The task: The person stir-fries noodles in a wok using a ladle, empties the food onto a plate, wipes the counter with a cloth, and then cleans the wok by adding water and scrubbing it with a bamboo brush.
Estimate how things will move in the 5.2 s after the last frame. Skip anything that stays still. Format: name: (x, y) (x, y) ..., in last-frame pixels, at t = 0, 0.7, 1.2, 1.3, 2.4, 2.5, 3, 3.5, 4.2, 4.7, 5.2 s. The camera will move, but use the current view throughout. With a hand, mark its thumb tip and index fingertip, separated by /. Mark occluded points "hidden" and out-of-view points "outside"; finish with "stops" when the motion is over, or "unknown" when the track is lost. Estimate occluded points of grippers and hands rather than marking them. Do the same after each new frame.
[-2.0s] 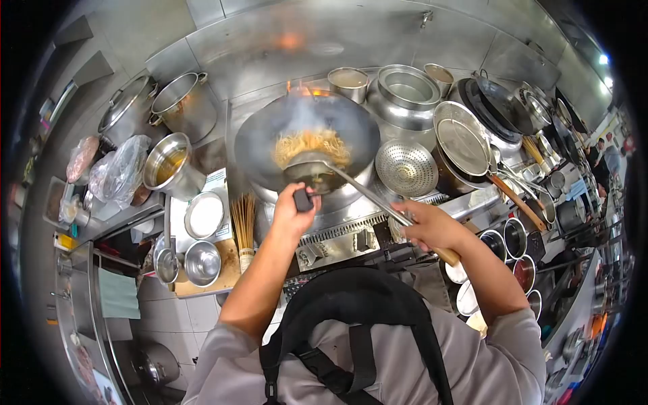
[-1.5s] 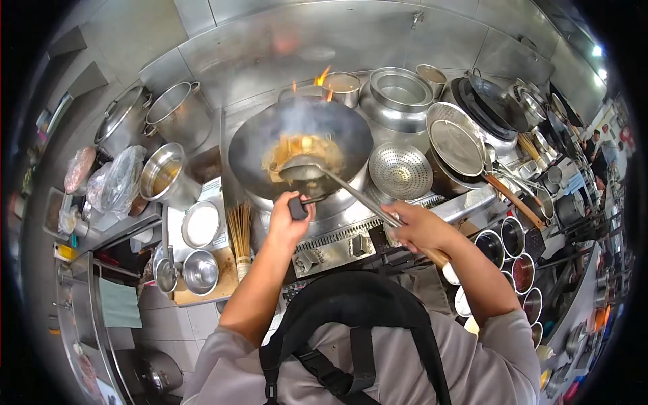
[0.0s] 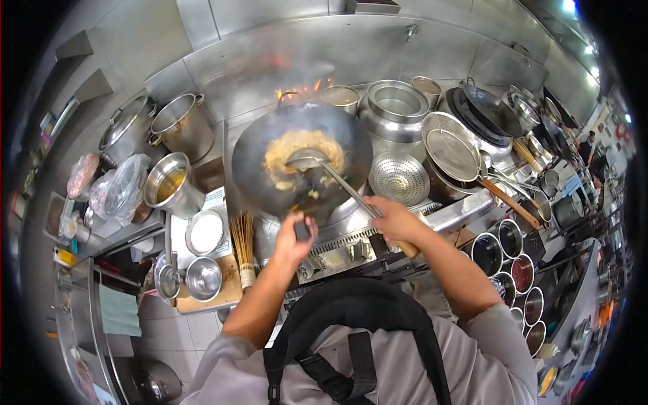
large black wok: (302, 160) (299, 169) (299, 162) (302, 156) (302, 176) (300, 179) (316, 178) (317, 183) (418, 327) outside hidden
steel ladle with wooden handle: (350, 191) (360, 204) (360, 201) (353, 196) (342, 223) (352, 231) (370, 227) (365, 242) outside hidden hidden
dark gray pot holder cloth: (302, 230) (292, 246) (292, 228) (295, 214) (284, 255) (289, 258) (291, 263) (286, 278) (296, 349) outside outside
stir-fried noodles: (303, 156) (295, 152) (297, 155) (300, 158) (307, 191) (307, 194) (317, 187) (318, 198) (411, 336) hidden hidden
left hand: (300, 214)/(301, 213) (290, 227)/(293, 226) (291, 209)/(294, 212) (296, 202)/(296, 206) (285, 237)/(285, 240) (289, 241)/(290, 243) (295, 246)/(304, 244) (290, 258)/(302, 262) (319, 341)/(322, 350) outside outside
right hand: (374, 226)/(367, 203) (392, 239)/(382, 214) (393, 233)/(382, 210) (379, 226)/(371, 203) (357, 228)/(352, 233) (382, 242)/(365, 248) (393, 271)/(400, 264) (388, 270)/(375, 259) outside unknown

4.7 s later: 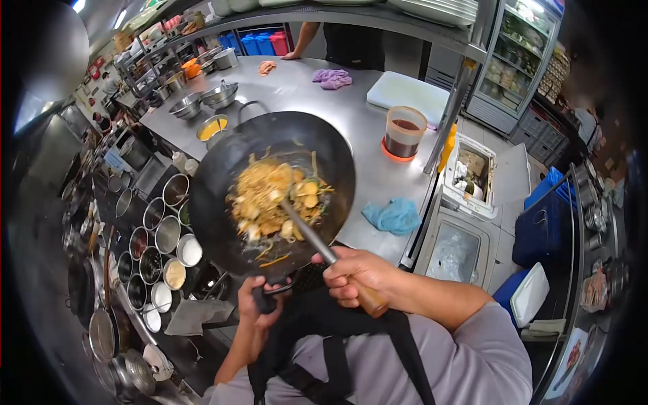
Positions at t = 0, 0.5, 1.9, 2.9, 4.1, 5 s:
large black wok: (272, 194) (264, 120) (250, 97) (254, 93) (263, 92) (258, 95)
steel ladle with wooden handle: (314, 240) (353, 157) (273, 132) (347, 165) (326, 152) (325, 163)
dark gray pot holder cloth: (263, 299) (263, 201) (230, 156) (247, 150) (244, 159) (235, 151)
stir-fried noodles: (275, 197) (304, 129) (280, 133) (311, 155) stops
left hand: (259, 279)/(277, 275) (261, 185)/(261, 185) (236, 149)/(238, 148) (250, 142)/(249, 141) (247, 152)/(250, 147) (240, 143)/(242, 144)
right hand: (328, 274)/(317, 260) (376, 193)/(364, 184) (284, 176)/(288, 148) (377, 217)/(371, 187) (350, 204)/(347, 173) (365, 200)/(350, 173)

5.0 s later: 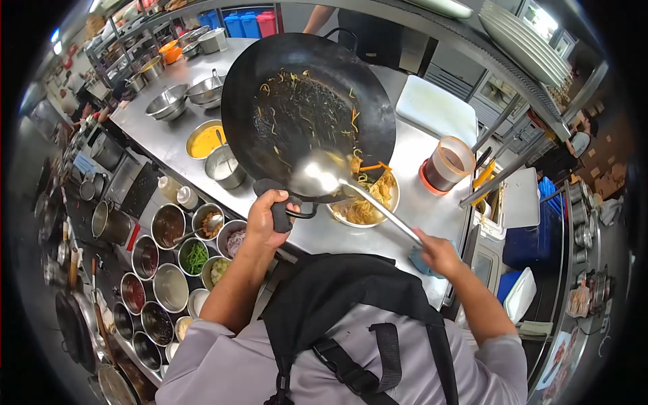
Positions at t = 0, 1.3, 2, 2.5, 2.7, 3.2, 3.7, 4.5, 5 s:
large black wok: (309, 117) (286, 108) (296, 119) (291, 115) (284, 112) (276, 112) (254, 166) (209, 396) outside
steel ladle with wooden handle: (381, 209) (428, 208) (344, 181) (379, 165) (413, 200) (425, 207) (344, 212) (279, 398) outside
dark gray pot holder cloth: (275, 206) (266, 192) (260, 205) (261, 206) (255, 204) (243, 204) (248, 296) outside outside
left hand: (283, 193)/(284, 192) (270, 178)/(268, 175) (267, 191)/(264, 188) (268, 196)/(266, 188) (258, 191)/(255, 190) (246, 192)/(243, 188) (238, 276)/(255, 261) outside outside
right hand: (426, 254)/(416, 227) (459, 267)/(457, 241) (402, 239)/(387, 207) (428, 227)/(418, 195) (465, 251)/(452, 223) (482, 251)/(466, 223) (384, 278)/(381, 239) (430, 262)/(435, 241) (432, 263)/(439, 245)

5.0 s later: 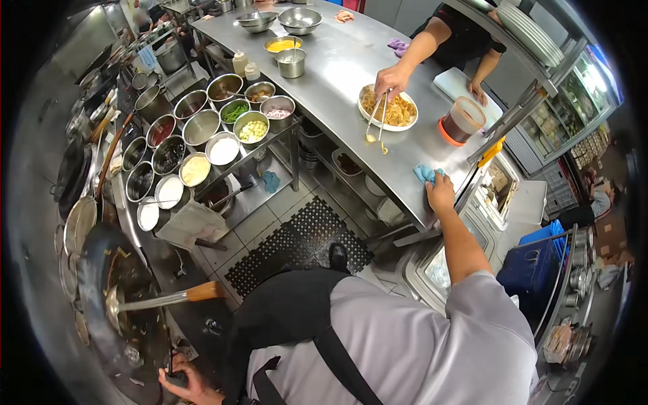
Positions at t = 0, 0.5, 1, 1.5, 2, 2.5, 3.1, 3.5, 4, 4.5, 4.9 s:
large black wok: (124, 309) (122, 357) (118, 354) (117, 349) (121, 353) stops
steel ladle with wooden handle: (162, 301) (128, 341) (111, 338) (102, 326) (107, 334) (107, 334) (107, 334) (107, 334) (107, 334) (107, 334) (115, 346)
dark gray pot holder cloth: (176, 380) (159, 397) (138, 377) (145, 376) (228, 281) (232, 226) (223, 286) (228, 293) (234, 312) (188, 400) outside
blue cloth: (427, 175) (426, 176) (426, 176) (425, 175) (414, 168) (296, 151) (344, 83) (409, 119) (426, 157) hidden hidden
left hand: (161, 370)/(166, 364) (152, 392)/(152, 394) (130, 375)/(128, 363) (136, 377)/(137, 374) (225, 266)/(237, 274) (233, 219)/(230, 222) (239, 273)/(223, 276) (243, 284)/(223, 286) (246, 306)/(228, 309) (189, 395)/outside outside
right hand: (428, 184)/(437, 171) (425, 186)/(435, 176) (427, 185)/(436, 175) (424, 184)/(435, 173) (408, 175)/(415, 161) (305, 151)/(299, 142) (340, 92)/(347, 85) (398, 127)/(400, 116) (427, 162)/(430, 150) (127, 309)/(115, 310) (106, 327)/(110, 329)

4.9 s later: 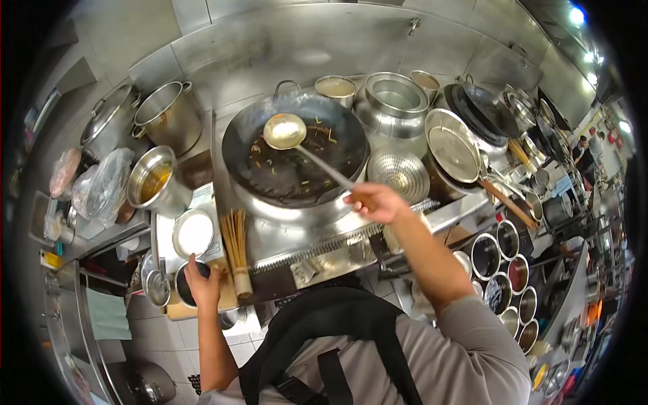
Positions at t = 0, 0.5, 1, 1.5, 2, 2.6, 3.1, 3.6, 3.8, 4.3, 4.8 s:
large black wok: (296, 148) (299, 150) (301, 149) (300, 147) (297, 146) (306, 146) (312, 146) (312, 149) (315, 150) (314, 141) (314, 141)
steel ladle with wooden handle: (324, 166) (358, 94) (413, 88) (427, 104) (419, 170) (406, 236) (406, 236) (421, 242) (433, 221) (416, 105) (418, 112)
bamboo brush: (237, 253) (237, 253) (237, 253) (237, 253) (237, 253) (237, 253) (237, 253) (237, 253) (237, 250) (238, 243) (233, 190)
left hand: (215, 268)/(195, 255) (336, 199)/(334, 191) (335, 199)/(332, 192) (330, 197)/(325, 199) (334, 196)/(326, 201) (336, 195)/(328, 200) (331, 195)/(326, 198) (330, 197)/(325, 197) (330, 197)/(327, 197) (253, 279)/(235, 262) (254, 243)/(232, 218)
right hand: (358, 183)/(354, 186) (374, 117)/(373, 100) (420, 106)/(420, 98) (458, 109)/(460, 114) (449, 224)/(446, 204) (402, 272)/(401, 273) (386, 268)/(385, 270) (418, 287)/(424, 281) (426, 260)/(428, 252) (416, 117)/(418, 120) (444, 118)/(427, 120)

